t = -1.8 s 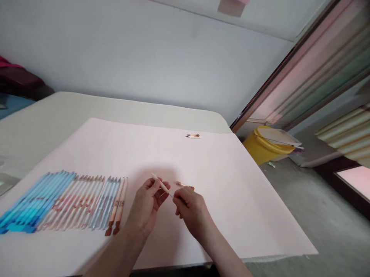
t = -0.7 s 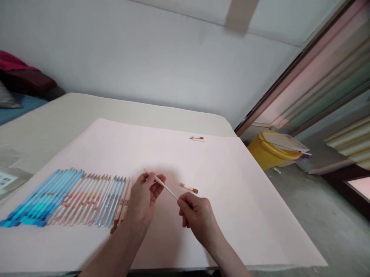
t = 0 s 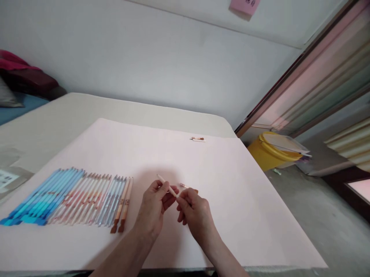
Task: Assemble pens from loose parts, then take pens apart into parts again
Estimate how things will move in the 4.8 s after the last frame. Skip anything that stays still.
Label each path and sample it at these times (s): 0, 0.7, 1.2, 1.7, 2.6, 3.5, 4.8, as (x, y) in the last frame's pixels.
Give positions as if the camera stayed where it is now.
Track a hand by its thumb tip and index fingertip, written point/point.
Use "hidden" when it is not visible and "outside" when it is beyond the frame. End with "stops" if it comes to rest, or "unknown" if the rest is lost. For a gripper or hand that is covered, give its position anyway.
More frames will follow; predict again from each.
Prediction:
pale pink pen front barrel: (167, 185) (166, 188) (158, 183) (150, 179) (160, 177) stops
thin pen refill: (177, 198) (177, 200) (170, 192) (164, 187) hidden hidden hidden
peach pen rear barrel with brown end: (188, 188) (188, 188) (189, 188) (176, 192) (172, 200) (170, 198) (169, 198)
left hand: (168, 181)/(167, 187) (169, 185)/(168, 190) (158, 180)/(156, 181) (152, 176)/(150, 178) (161, 175)/(166, 179) (165, 177)/(165, 178) (165, 177)/(161, 170)
right hand: (178, 197)/(179, 204) (177, 199)/(180, 203) (197, 189)/(194, 187) (184, 197)/(180, 199) (174, 204)/(171, 204) (170, 200)/(168, 207) (171, 200)/(167, 208)

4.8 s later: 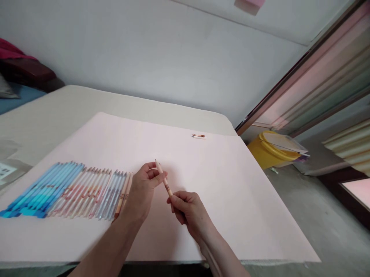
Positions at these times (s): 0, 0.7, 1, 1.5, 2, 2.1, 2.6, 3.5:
pale pink pen front barrel: (160, 171) (159, 171) (161, 172) (161, 173) (156, 173) (157, 171) (156, 174) (141, 188)
peach pen rear barrel with brown end: (170, 193) (169, 193) (169, 193) (166, 194) (159, 194) (160, 194) (161, 200) (129, 216)
left hand: (166, 173)/(162, 165) (164, 171)/(158, 164) (163, 172)/(157, 163) (160, 171)/(155, 163) (160, 171)/(159, 174) (162, 171)/(161, 173) (160, 170)/(161, 171) (195, 220)/(206, 219)
right hand: (172, 195)/(168, 202) (171, 195)/(168, 202) (171, 195)/(168, 204) (170, 194)/(165, 203) (164, 198)/(161, 203) (165, 200)/(163, 204) (168, 194)/(165, 204) (138, 211)/(140, 206)

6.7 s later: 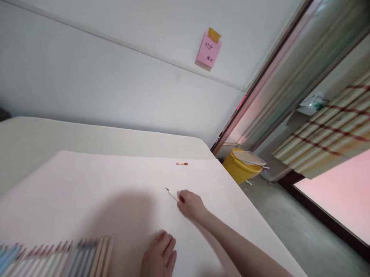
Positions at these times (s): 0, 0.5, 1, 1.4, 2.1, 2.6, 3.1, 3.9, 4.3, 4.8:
pale pink pen front barrel: (182, 184) (174, 202) (161, 230) (152, 231) (139, 224) (141, 225) (162, 233) (157, 233) (155, 234) (152, 227)
thin pen refill: (173, 196) (162, 222) (160, 222) (163, 222) (159, 247) (162, 243) (173, 246) (170, 250) (167, 246) (166, 238)
left hand: (170, 233)/(169, 231) (166, 234)/(168, 230) (164, 234)/(163, 230) (153, 231)/(153, 226) (138, 222)/(138, 222) (141, 225)/(142, 223) (165, 232)/(166, 233) (160, 230)/(163, 235) (156, 231)/(155, 232) (149, 223)/(146, 223)
right hand: (183, 201)/(181, 202) (171, 231)/(171, 231) (167, 243)/(163, 246) (170, 219)/(170, 225) (176, 257)/(170, 266) (178, 255)/(174, 264) (174, 246)/(179, 249) (170, 256)/(175, 249) (171, 251)/(177, 255) (186, 169)/(183, 164)

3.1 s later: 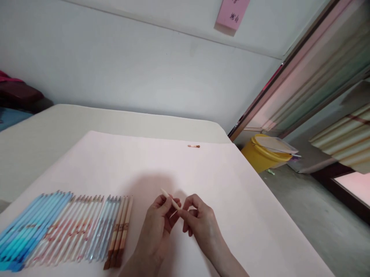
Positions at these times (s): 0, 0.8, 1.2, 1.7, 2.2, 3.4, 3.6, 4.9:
pale pink pen front barrel: (170, 199) (165, 198) (164, 198) (161, 193) (150, 188) (154, 189) (154, 187) (158, 186)
thin pen refill: (180, 210) (175, 212) (174, 209) (171, 203) (162, 195) hidden hidden hidden
peach pen rear barrel with brown end: (194, 146) (194, 146) (194, 146) (194, 147) (186, 177) (174, 204) (175, 203) (171, 207)
left hand: (172, 197)/(173, 198) (167, 194)/(170, 199) (165, 196)/(164, 197) (159, 190)/(157, 189) (150, 186)/(148, 186) (157, 186)/(156, 188) (156, 184)/(156, 186) (163, 185)/(165, 193)
right hand: (179, 208)/(184, 212) (175, 214)/(180, 210) (177, 211)/(182, 215) (196, 150)/(195, 146) (187, 176)/(184, 176) (182, 209)/(175, 209) (182, 208)/(176, 208) (171, 210)/(170, 219)

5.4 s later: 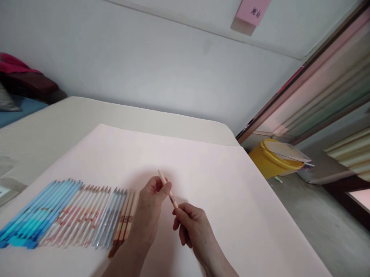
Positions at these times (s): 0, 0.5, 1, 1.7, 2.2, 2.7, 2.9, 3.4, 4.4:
pale pink pen front barrel: (165, 182) (162, 184) (162, 184) (163, 185) (162, 185) (154, 182) (155, 181) (156, 180) (143, 207)
peach pen rear barrel with brown end: (175, 205) (174, 206) (172, 207) (172, 208) (173, 209) (172, 202) (173, 200) (173, 202) (141, 236)
left hand: (169, 182)/(169, 184) (168, 182)/(165, 178) (167, 180)/(162, 172) (165, 180)/(159, 170) (163, 179)/(161, 173) (155, 177)/(152, 175) (157, 178)/(152, 174) (160, 178)/(157, 175) (212, 255)/(224, 264)
right hand: (175, 208)/(173, 216) (174, 209)/(172, 217) (174, 209)/(170, 219) (175, 210)/(171, 221) (177, 205)/(169, 217) (177, 215)/(180, 210) (179, 212)/(181, 209) (179, 210)/(179, 206) (143, 233)/(144, 227)

